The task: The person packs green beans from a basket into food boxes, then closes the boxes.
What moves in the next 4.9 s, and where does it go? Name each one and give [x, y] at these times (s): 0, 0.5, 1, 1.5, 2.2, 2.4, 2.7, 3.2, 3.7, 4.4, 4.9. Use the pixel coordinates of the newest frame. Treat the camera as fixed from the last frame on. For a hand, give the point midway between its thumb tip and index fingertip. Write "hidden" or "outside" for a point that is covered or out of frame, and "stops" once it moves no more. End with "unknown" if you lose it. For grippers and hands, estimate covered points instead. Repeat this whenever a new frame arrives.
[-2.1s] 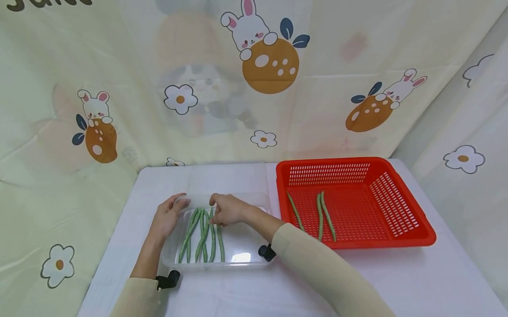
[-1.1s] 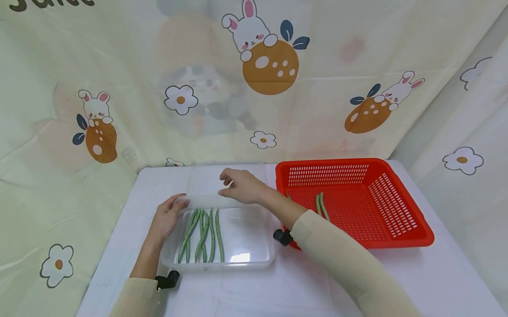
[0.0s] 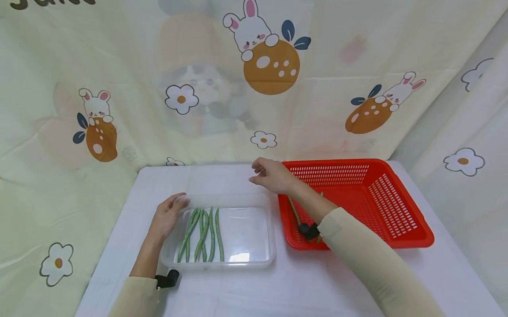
green bean: [297, 217] [297, 217] [297, 217] [297, 217] [297, 217] [297, 217] [297, 217] [297, 219] [296, 218] [294, 203] [280, 190]
right hand: [259, 174] [270, 172] [280, 171] [289, 177] [292, 184] [292, 188] [293, 191] [293, 193] [293, 194] [292, 176] [272, 159]

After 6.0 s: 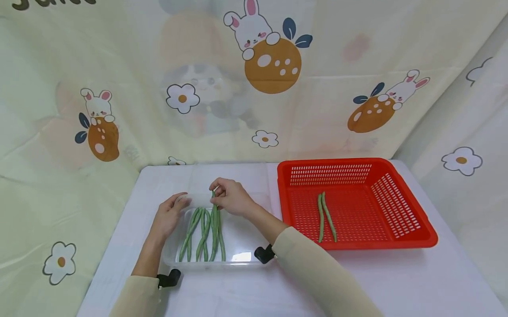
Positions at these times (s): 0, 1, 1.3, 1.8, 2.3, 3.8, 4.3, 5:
green bean: [216, 222] [218, 232] stops
green bean: [321, 217] [321, 217] [321, 217] [321, 217] [321, 217] [321, 217] [313, 215] [304, 193]
right hand: [220, 195] [225, 191] [238, 177] [263, 168] [283, 170] [320, 193] [310, 189] [295, 171]

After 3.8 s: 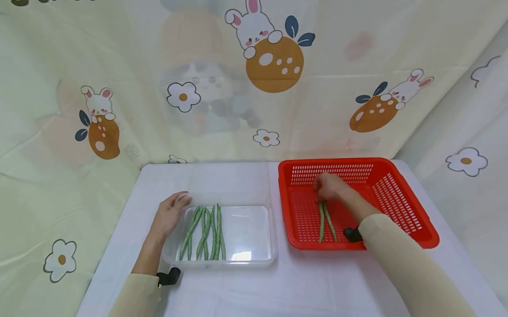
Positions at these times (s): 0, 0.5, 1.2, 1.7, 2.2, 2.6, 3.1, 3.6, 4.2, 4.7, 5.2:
green bean: [322, 217] [314, 215] [306, 193] [277, 192] [245, 206] [230, 214] [227, 229] stops
right hand: [321, 193] [311, 189] [296, 170] [271, 160] [243, 176] [229, 185] [227, 201] [229, 209] [235, 197] [262, 179] [286, 174]

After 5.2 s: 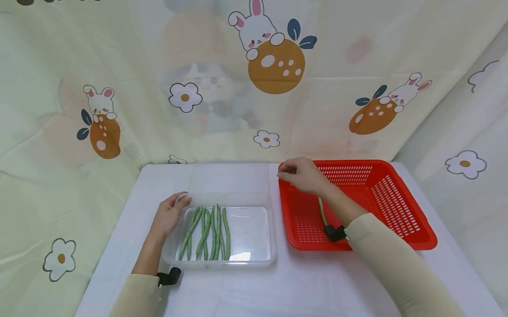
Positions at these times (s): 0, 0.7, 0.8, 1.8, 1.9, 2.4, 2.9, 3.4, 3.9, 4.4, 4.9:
green bean: [323, 215] [323, 215] [322, 216] [311, 199] [304, 193] [253, 200] [236, 214] [229, 224] [231, 231] [236, 233] [236, 233]
right hand: [286, 175] [312, 186] [317, 188] [303, 176] [296, 168] [253, 170] [236, 186] [230, 198] [232, 201] [237, 174] [255, 179]

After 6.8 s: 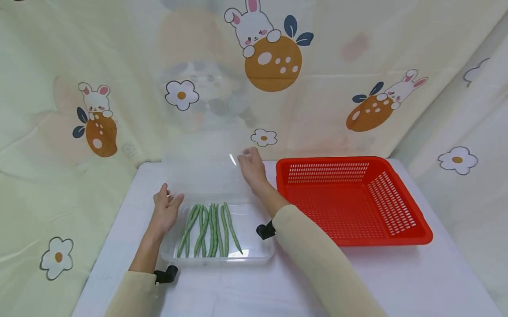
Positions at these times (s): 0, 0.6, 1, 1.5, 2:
translucent plastic box lid: [207, 163] [192, 158] [188, 178] [204, 207] [214, 226]
left hand: [182, 187] [159, 182] [159, 174] [175, 183] [187, 192]
right hand: [250, 153] [250, 143] [244, 156] [243, 169] [245, 190]

